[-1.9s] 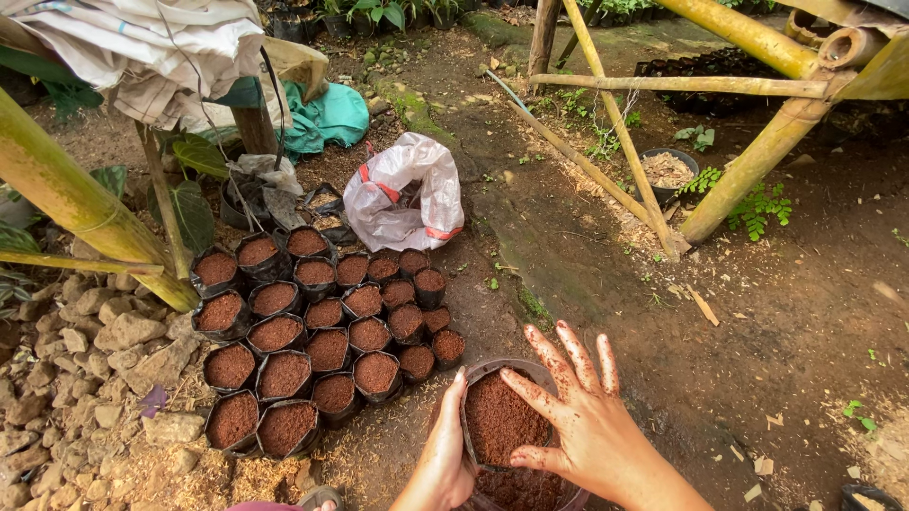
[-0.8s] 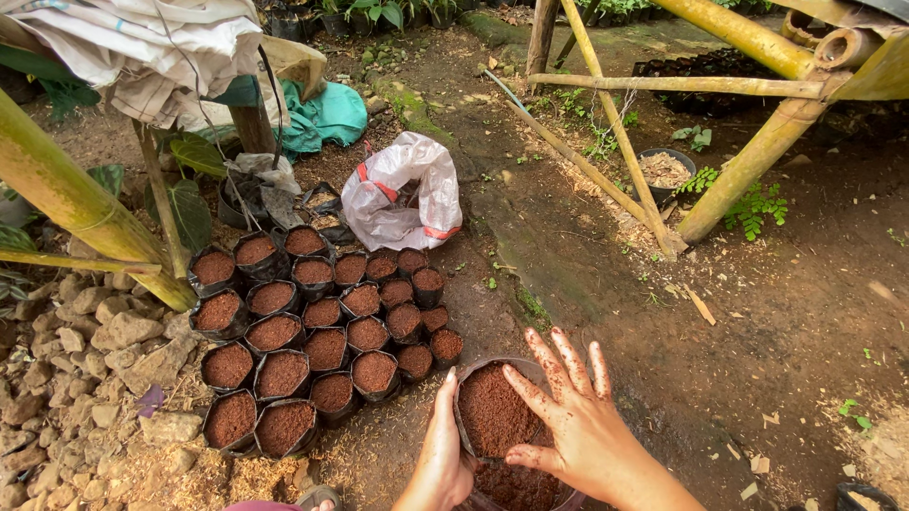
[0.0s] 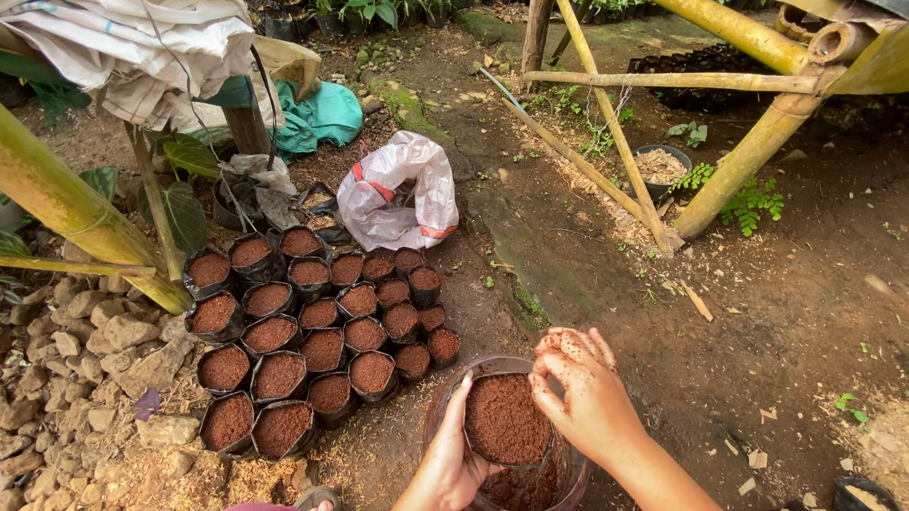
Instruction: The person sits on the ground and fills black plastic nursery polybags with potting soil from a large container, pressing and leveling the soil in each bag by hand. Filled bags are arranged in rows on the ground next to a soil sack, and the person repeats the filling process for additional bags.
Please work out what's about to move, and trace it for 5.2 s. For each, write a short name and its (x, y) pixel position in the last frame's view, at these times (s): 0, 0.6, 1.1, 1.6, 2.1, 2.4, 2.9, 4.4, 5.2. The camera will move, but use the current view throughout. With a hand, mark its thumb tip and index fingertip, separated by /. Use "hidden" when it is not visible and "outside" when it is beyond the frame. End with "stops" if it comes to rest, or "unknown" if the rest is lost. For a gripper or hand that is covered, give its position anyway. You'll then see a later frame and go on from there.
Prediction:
black polybag filled with soil: (508, 419) (501, 404) (506, 408) (494, 406) (493, 407) (496, 406) (485, 401) stops
left hand: (463, 379)/(502, 386) (449, 371)/(497, 377) (459, 375)/(503, 379) (446, 370)/(483, 375) (443, 371)/(478, 377) (446, 372)/(484, 376) (433, 367)/(468, 369) (425, 363)/(471, 365) (434, 370)/(474, 370)
right hand: (537, 383)/(545, 377) (514, 425)/(506, 371) (492, 444)/(486, 371) (487, 491)/(467, 399) (502, 509)/(475, 419) outside/(466, 427) (484, 470)/(466, 379) (490, 404)/(478, 356) (468, 447)/(456, 377)

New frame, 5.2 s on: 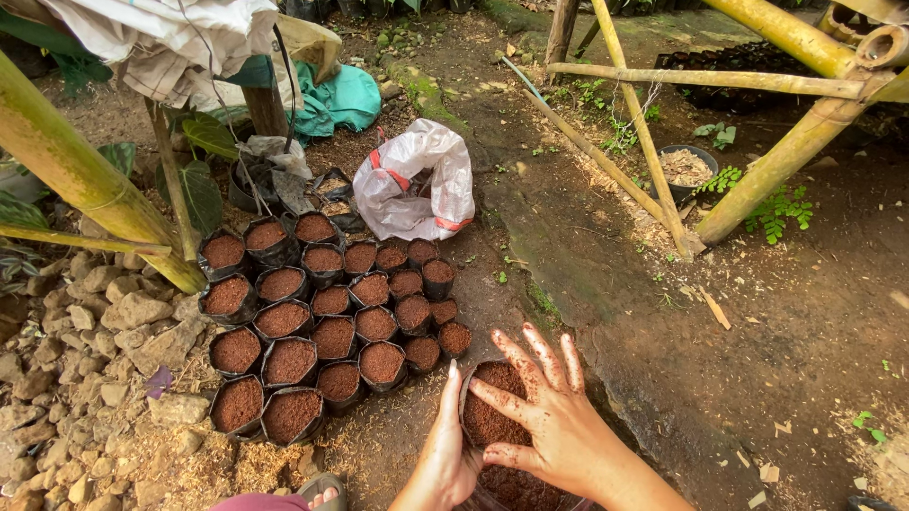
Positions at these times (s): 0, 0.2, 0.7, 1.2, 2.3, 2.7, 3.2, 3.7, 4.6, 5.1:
black polybag filled with soil: (500, 407) (500, 405) (492, 397) (523, 421) (508, 418) (502, 413) (504, 405) stops
left hand: (448, 368)/(487, 370) (448, 366)/(489, 371) (435, 367)/(477, 364) (456, 372)/(500, 385) (460, 371)/(494, 374) (454, 373)/(493, 379) (451, 365)/(490, 373) (452, 367)/(489, 375) (440, 373)/(468, 367) (447, 371)/(480, 372)
right hand: (482, 452)/(473, 379) (497, 436)/(493, 363) (535, 391)/(551, 388) (551, 383)/(564, 380) (495, 453)/(487, 382) (493, 486)/(475, 400) (501, 493)/(483, 404) (498, 463)/(497, 370) (499, 471)/(503, 378) (501, 447)/(513, 364)

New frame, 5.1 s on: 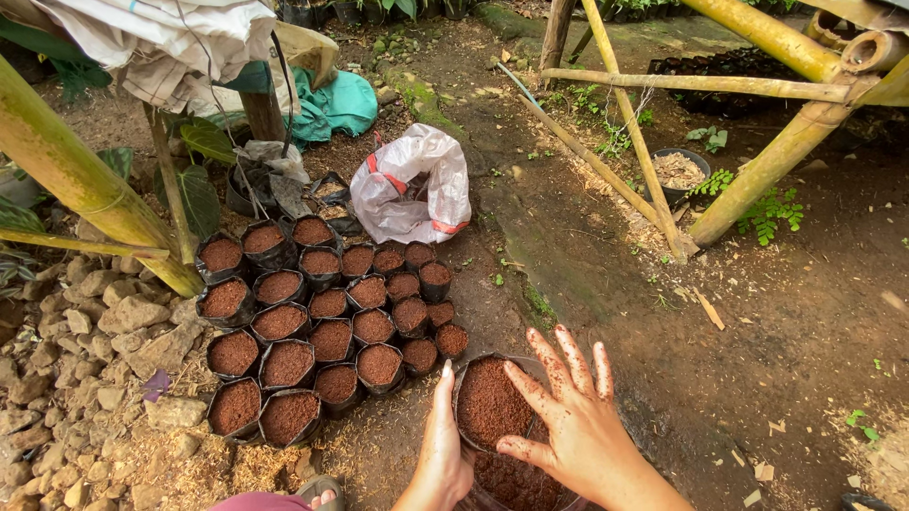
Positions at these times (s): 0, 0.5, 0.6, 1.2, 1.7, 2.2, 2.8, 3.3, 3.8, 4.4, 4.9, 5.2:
black polybag filled with soil: (496, 402) (498, 410) (499, 409) (450, 394) (397, 333) (326, 287) (309, 281) (305, 281) (337, 315) stops
left hand: (443, 372)/(477, 373) (451, 370)/(486, 378) (452, 370)/(487, 379) (424, 361)/(455, 360) (408, 314)/(371, 292) (367, 394)/(356, 345) (385, 401)/(378, 371) (387, 393)/(374, 373) (419, 413)/(402, 386) (597, 456)/(627, 393) outside outside
right hand: (497, 447)/(508, 364) (490, 440)/(491, 366) (491, 437)/(488, 367) (498, 367)/(488, 350) (467, 322)/(448, 307) (384, 293)/(379, 286) (357, 296)/(361, 288) (350, 293)/(349, 282) (399, 318)/(400, 311) (771, 490)/(756, 482) outside outside

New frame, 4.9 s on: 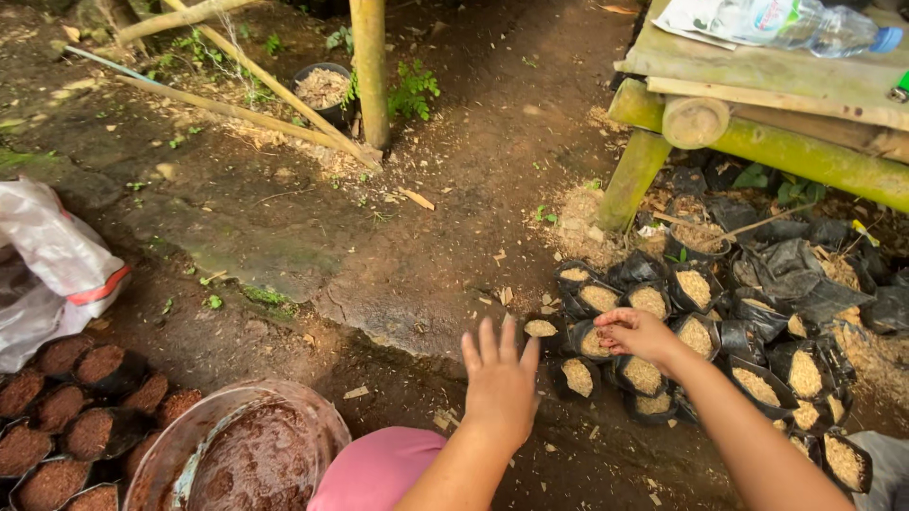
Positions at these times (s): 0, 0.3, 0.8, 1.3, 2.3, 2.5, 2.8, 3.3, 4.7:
black polybag with sawdust base: (540, 335) (541, 332) (500, 324) (176, 386) (180, 457) (185, 460) (184, 461) (214, 455) (194, 459)
left hand: (530, 408)/(529, 344) (526, 441)/(519, 390) (455, 323)/(434, 302) (181, 422)/(243, 399) (119, 471)/(201, 430) (123, 470)/(204, 429) (112, 468)/(187, 431) (148, 451)/(219, 425) (131, 461)/(206, 427)
right hand: (598, 326)/(590, 323) (553, 340)/(548, 317) (503, 321)/(503, 311) (251, 383)/(251, 367) (264, 457)/(236, 451) (273, 501)/(253, 501) outside/(293, 497) (282, 438)/(254, 435) (235, 496)/(225, 492)

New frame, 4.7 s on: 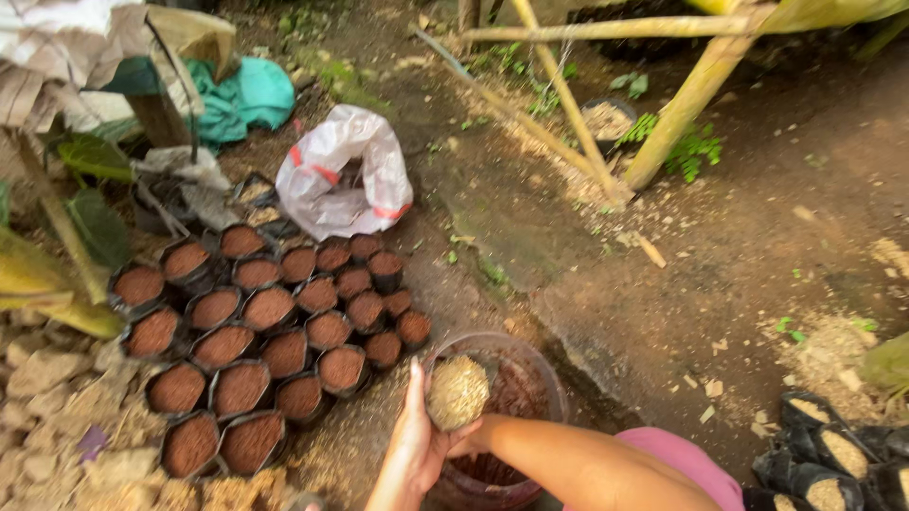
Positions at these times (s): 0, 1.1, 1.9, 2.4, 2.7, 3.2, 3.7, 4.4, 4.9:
black polybag with sawdust base: (459, 393) (474, 374) (460, 370) (488, 378) (485, 381) (491, 378) (490, 385) (479, 365) (484, 369)
handful of brown potting soil: hidden (549, 378) (547, 369) (516, 351) (498, 370) (506, 366) (495, 381) (479, 357) (483, 363)
left hand: (410, 366)/(445, 369) (426, 357)/(453, 360) (404, 356)/(438, 353) (444, 358)/(479, 362) (445, 360)/(471, 360) (445, 359)/(482, 362) (448, 363)/(489, 358) (431, 356)/(473, 348) (432, 355)/(475, 350)
right hand: (422, 434)/(408, 424) (547, 382)/(526, 363) (543, 359)/(529, 344) (510, 364)/(501, 345) (505, 392)/(489, 365) (512, 388)/(508, 344) (504, 388)/(497, 366) (508, 402)/(498, 380) (533, 395)/(476, 384)

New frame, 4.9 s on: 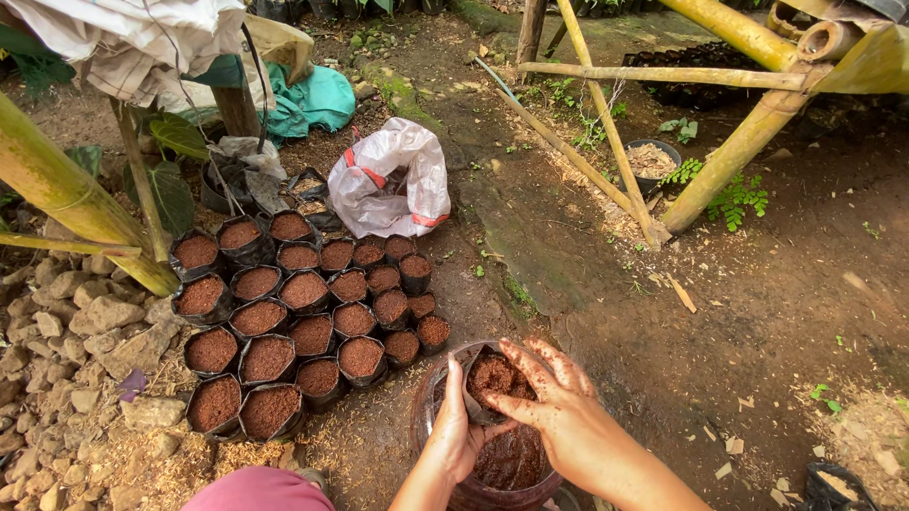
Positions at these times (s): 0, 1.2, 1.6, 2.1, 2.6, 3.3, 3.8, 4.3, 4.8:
black polybag with sawdust base: (496, 383) (502, 392) (498, 388) (498, 387) (496, 386) (518, 389) (506, 403) (492, 390) (495, 397)
left hand: (448, 360)/(490, 364) (462, 365)/(497, 370) (455, 363)/(491, 364) (451, 359)/(491, 361) (449, 363)/(487, 362) (471, 371)/(507, 380) (462, 363)/(502, 371) (444, 352)/(476, 355) (443, 353)/(489, 362)
right hand: (539, 416)/(485, 394) (495, 453)/(486, 380) (504, 433)/(505, 393) (496, 440)/(491, 364) (501, 422)/(496, 371) (548, 363)/(555, 351) (528, 382)/(521, 354) (497, 432)/(495, 362) (478, 457)/(477, 372)

